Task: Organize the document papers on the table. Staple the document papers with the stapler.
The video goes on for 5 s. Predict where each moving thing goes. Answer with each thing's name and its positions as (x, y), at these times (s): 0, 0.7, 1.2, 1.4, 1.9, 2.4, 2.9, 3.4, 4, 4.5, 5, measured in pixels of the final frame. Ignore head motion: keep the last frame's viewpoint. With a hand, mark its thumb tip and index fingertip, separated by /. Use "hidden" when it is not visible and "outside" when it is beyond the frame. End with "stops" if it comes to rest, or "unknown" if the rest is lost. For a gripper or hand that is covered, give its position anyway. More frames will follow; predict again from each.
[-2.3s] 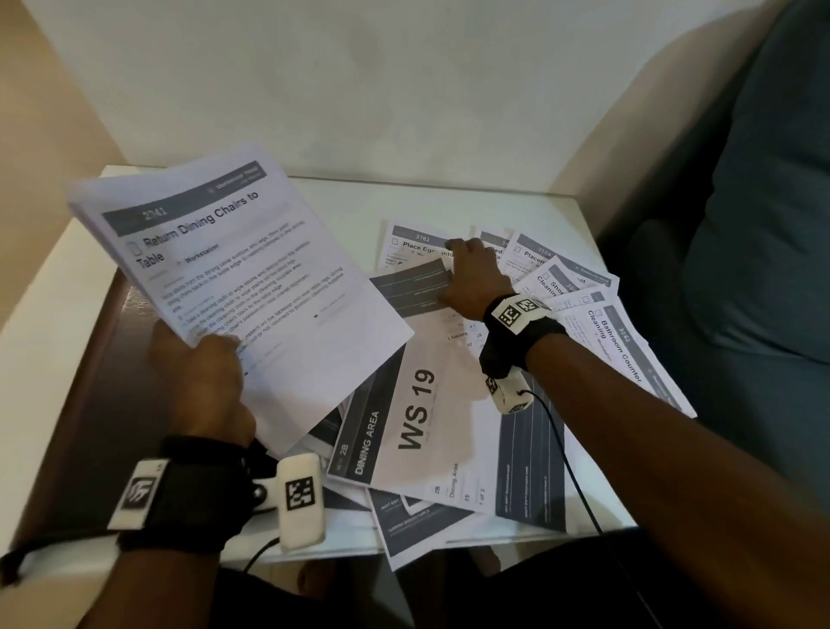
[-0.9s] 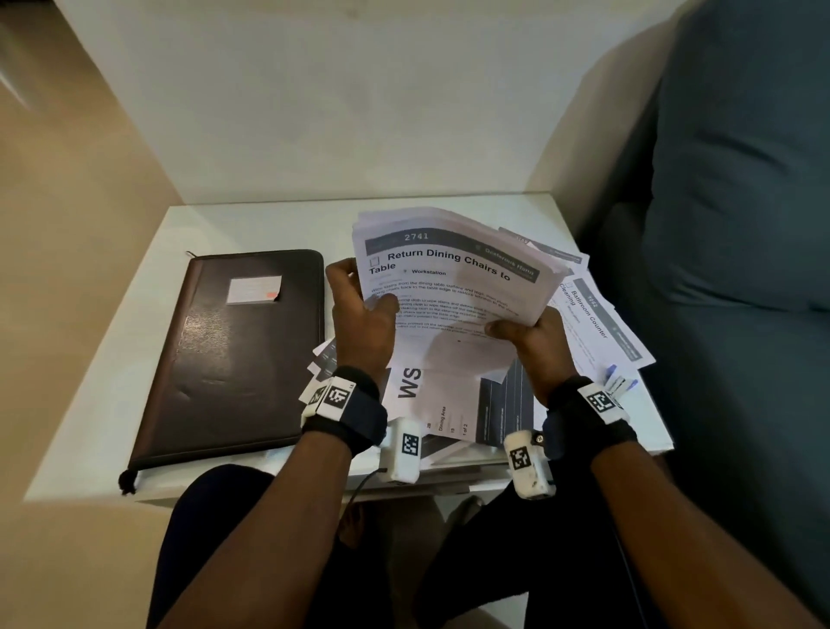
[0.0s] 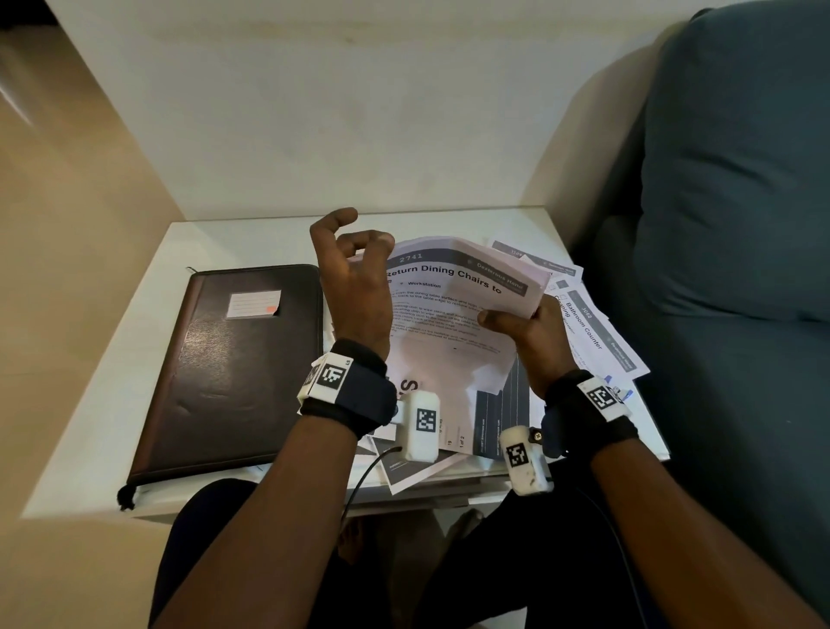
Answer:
stack of "Return Dining Chairs" papers: (451, 311) (443, 309) (439, 305) (444, 304) (444, 307) (441, 362) (388, 398) (370, 399) (375, 402) stops
small blue-tipped stapler: (619, 392) (619, 392) (619, 392) (619, 392) (619, 392) (616, 386) (632, 320) (609, 326) (599, 326) (606, 326) (600, 313)
left hand: (385, 237)/(352, 219) (383, 286)/(373, 264) (389, 279)/(380, 263) (395, 277)/(386, 270) (407, 227)/(399, 228) (449, 264)/(434, 278) (466, 295)/(458, 300) (462, 308)/(456, 308) (474, 287)/(454, 302) (470, 281)/(450, 300) (477, 284)/(457, 304)
right hand: (482, 321)/(482, 288) (487, 303)/(492, 284) (493, 314)/(490, 298) (494, 321)/(492, 302) (590, 372)/(616, 383) (594, 375)/(599, 375) (595, 305)/(553, 280) (537, 319)/(527, 281) (530, 321)/(523, 276) (584, 273)/(536, 285) (559, 294)/(540, 281)

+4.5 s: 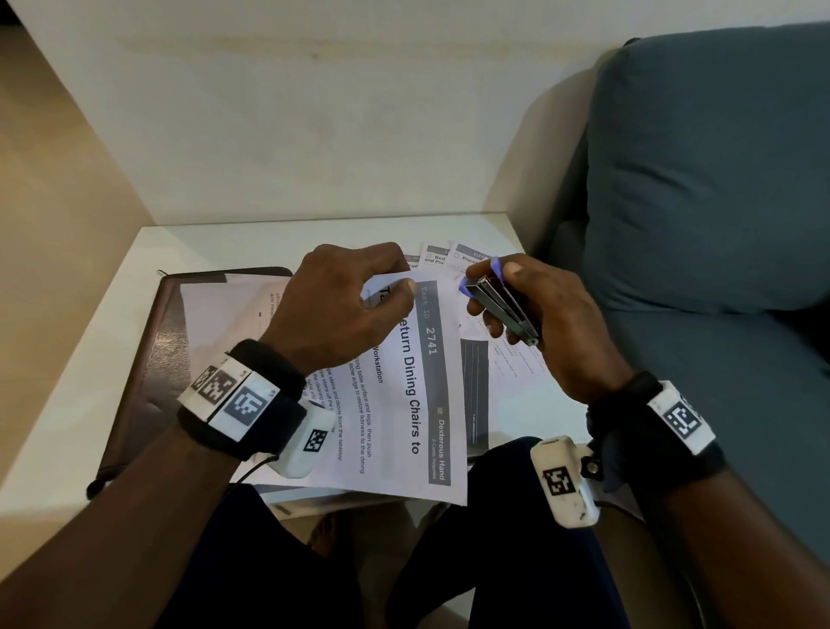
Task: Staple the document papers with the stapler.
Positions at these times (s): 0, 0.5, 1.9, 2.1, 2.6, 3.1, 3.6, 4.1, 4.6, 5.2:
stack of "Return Dining Chairs" papers: (335, 383) (335, 382) (329, 383) (329, 384) (328, 382) (367, 364) (375, 339) (395, 324) (365, 320) (312, 247)
small blue-tipped stapler: (499, 302) (490, 290) (474, 309) (475, 308) (468, 304) (541, 313) (482, 355) (483, 345) (429, 327) (355, 243)
left hand: (412, 274)/(395, 291) (417, 277)/(402, 295) (436, 299)/(415, 303) (436, 299)/(416, 302) (433, 295)/(413, 303) (382, 232)/(371, 258) (270, 212)/(289, 234) (341, 348)/(334, 315) (323, 350)/(319, 326) (279, 269)/(273, 273)
right hand: (509, 267)/(472, 278) (488, 285)/(474, 274) (462, 311)/(447, 306) (463, 311)/(450, 307) (466, 304)/(450, 302) (487, 312)/(488, 322) (445, 362)/(443, 337) (458, 355)/(458, 341) (425, 352)/(420, 335) (350, 269)/(356, 264)

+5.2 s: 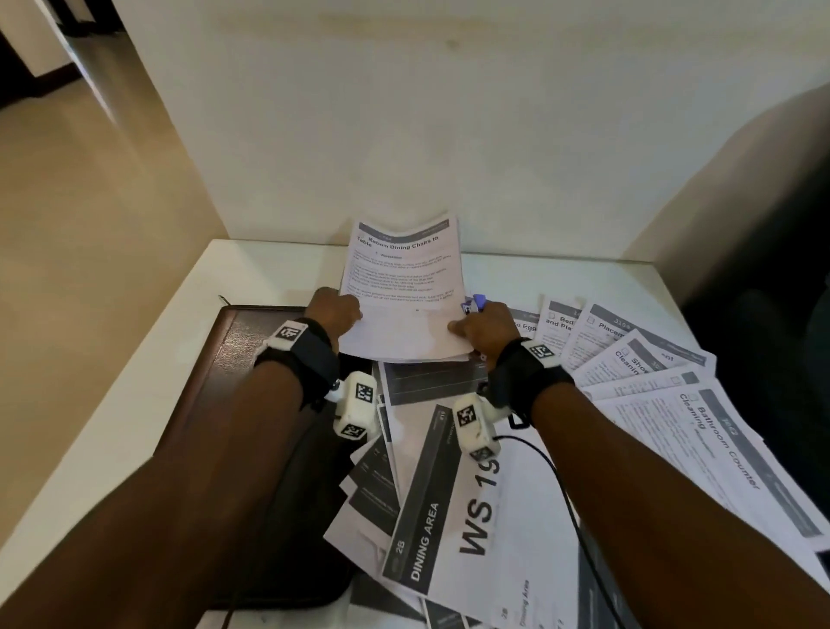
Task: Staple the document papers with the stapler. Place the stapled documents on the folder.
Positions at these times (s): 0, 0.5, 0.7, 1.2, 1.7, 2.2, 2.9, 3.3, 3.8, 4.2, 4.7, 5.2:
stack of "Return Dining Chairs" papers: (405, 292) (377, 298) (358, 296) (299, 324) (297, 345) (290, 350) stops
small blue-tipped stapler: (476, 306) (441, 305) (430, 305) (366, 329) (361, 344) (662, 470) (704, 551) outside outside outside stops
"WS 19 Dining Area" sheet: (512, 525) (512, 525) (512, 525) (512, 525) (512, 525) (512, 525) (490, 506) (495, 518) (495, 518) (495, 509) (453, 467) (457, 466)
left hand: (360, 314)/(351, 316) (323, 302)/(316, 304) (295, 312)/(299, 305) (233, 347)/(233, 337) (240, 356)/(197, 344) (402, 499)/(400, 474) (511, 611)/(527, 552) outside/(552, 596) outside/(549, 608) (509, 623)/(523, 609) (412, 556)/(392, 523) (398, 547)/(393, 509)
right hand: (450, 327)/(458, 320) (419, 321)/(426, 317) (405, 323)/(409, 319) (349, 355)/(364, 343) (344, 374)/(364, 348) (575, 455)/(591, 467) (630, 554)/(644, 556) (774, 590)/(769, 565) outside/(804, 604) (739, 558)/(762, 527) (519, 497)/(559, 444) (535, 512)/(562, 467)

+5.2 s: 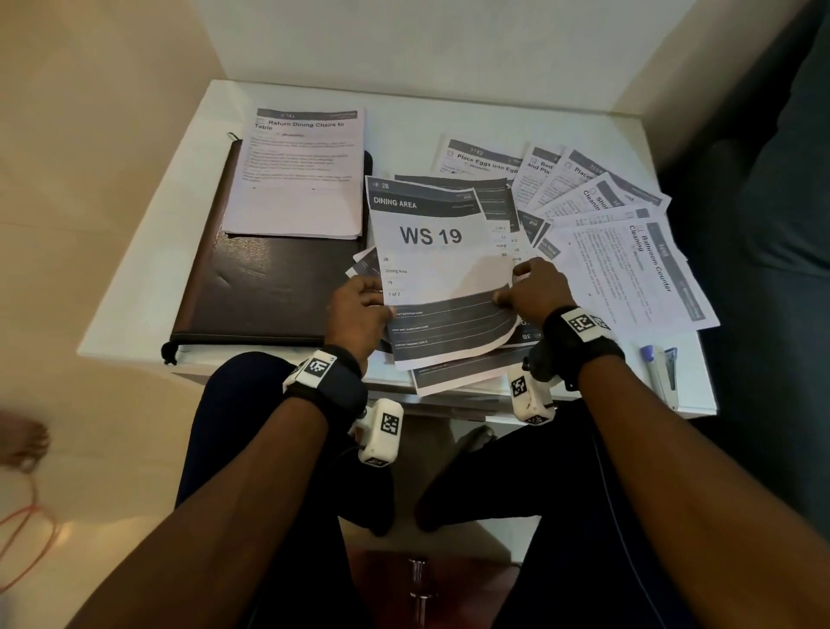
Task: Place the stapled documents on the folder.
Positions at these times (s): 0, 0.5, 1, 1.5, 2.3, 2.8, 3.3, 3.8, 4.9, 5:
"WS 19 Dining Area" sheet: (438, 270) (460, 248) (438, 207) (333, 151) (335, 164) (345, 166) (357, 170) (388, 175) (401, 197) (409, 207)
"WS 13 Balcony 1" sheet: (490, 214) (490, 214) (490, 214) (443, 265) (462, 262) (456, 302) (451, 320) (461, 323) (607, 220) (624, 203)
left hand: (390, 314)/(387, 289) (413, 302)/(402, 267) (376, 278)/(370, 242) (307, 235)/(291, 196) (313, 241)/(302, 210) (326, 243)/(313, 212) (331, 248)/(320, 217) (347, 252)/(332, 218) (362, 258)/(356, 222) (368, 262)/(363, 227)
right hand: (494, 297)/(521, 271) (537, 276)/(541, 267) (546, 273)/(536, 272) (469, 297)/(520, 287) (531, 296)/(524, 271) (520, 230)/(497, 230) (463, 245)/(474, 208) (480, 316)/(554, 303) (661, 246)/(664, 228) (673, 233)/(674, 218)

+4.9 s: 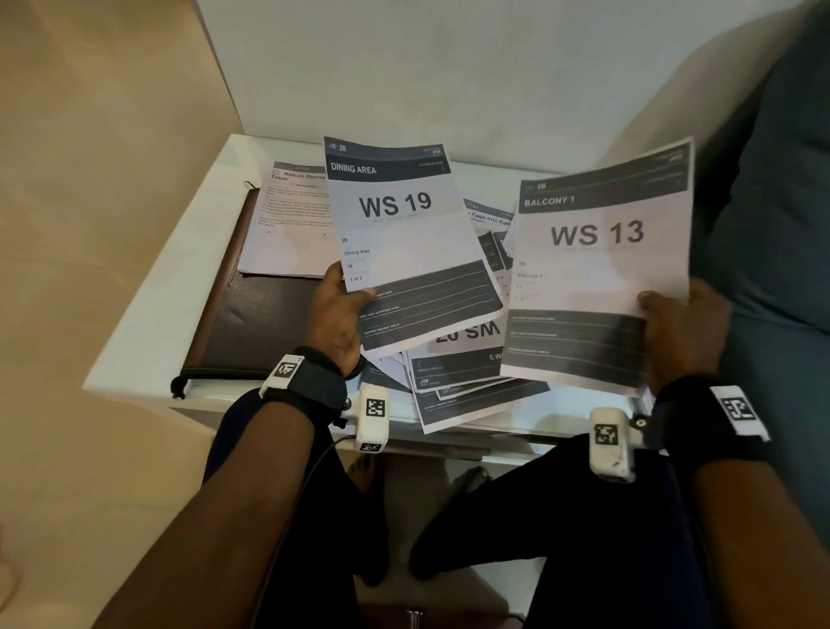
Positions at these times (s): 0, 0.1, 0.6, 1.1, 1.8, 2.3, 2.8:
"WS 19 Dining Area" sheet: (409, 244) (416, 253) (428, 287) (423, 301) (448, 311) (463, 317) (522, 291)
"WS 13 Balcony 1" sheet: (594, 270) (608, 256) (574, 232) (505, 274) (445, 286) (367, 249) (350, 244)
left hand: (374, 298)/(369, 266) (380, 302)/(375, 270) (400, 324)/(401, 292) (409, 335)/(408, 300) (398, 301)/(395, 285) (339, 289)/(348, 285) (333, 285)/(339, 281)
right hand: (643, 294)/(644, 278) (653, 283)/(652, 270) (614, 261)/(618, 242) (551, 289)/(550, 273) (492, 286)/(491, 279) (494, 328)/(533, 323) (572, 298)/(583, 290)

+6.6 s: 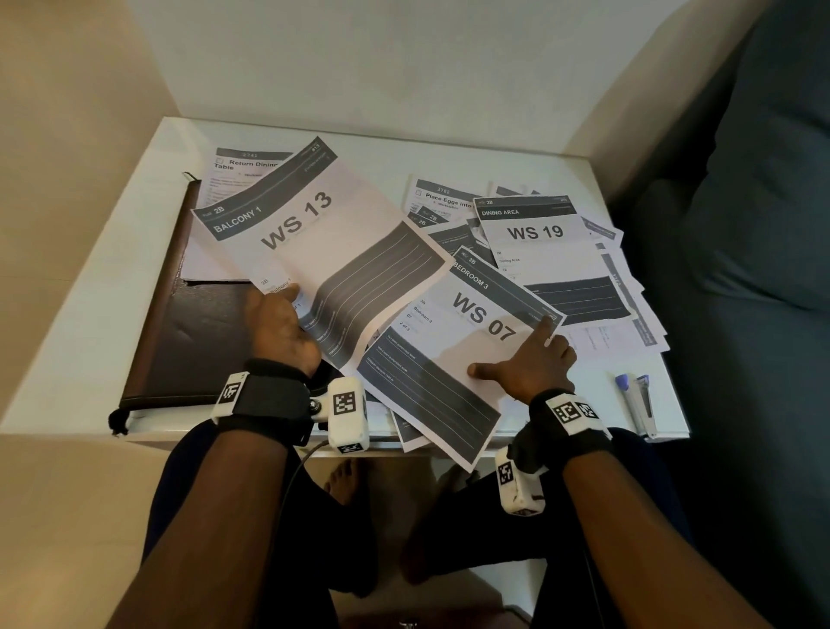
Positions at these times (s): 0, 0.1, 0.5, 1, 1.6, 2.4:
"WS 13 Balcony 1" sheet: hidden (328, 249) (334, 248) (372, 263) (394, 267) (343, 320)
"WS 07 Bedroom 3" sheet: (456, 353) (458, 353) (470, 339) (531, 280) (534, 258) (409, 269)
right hand: (471, 371)/(552, 322) (471, 370)/(552, 319) (516, 341)/(534, 325) (579, 288)/(582, 261) (583, 257)/(584, 232) (462, 257)/(462, 236)

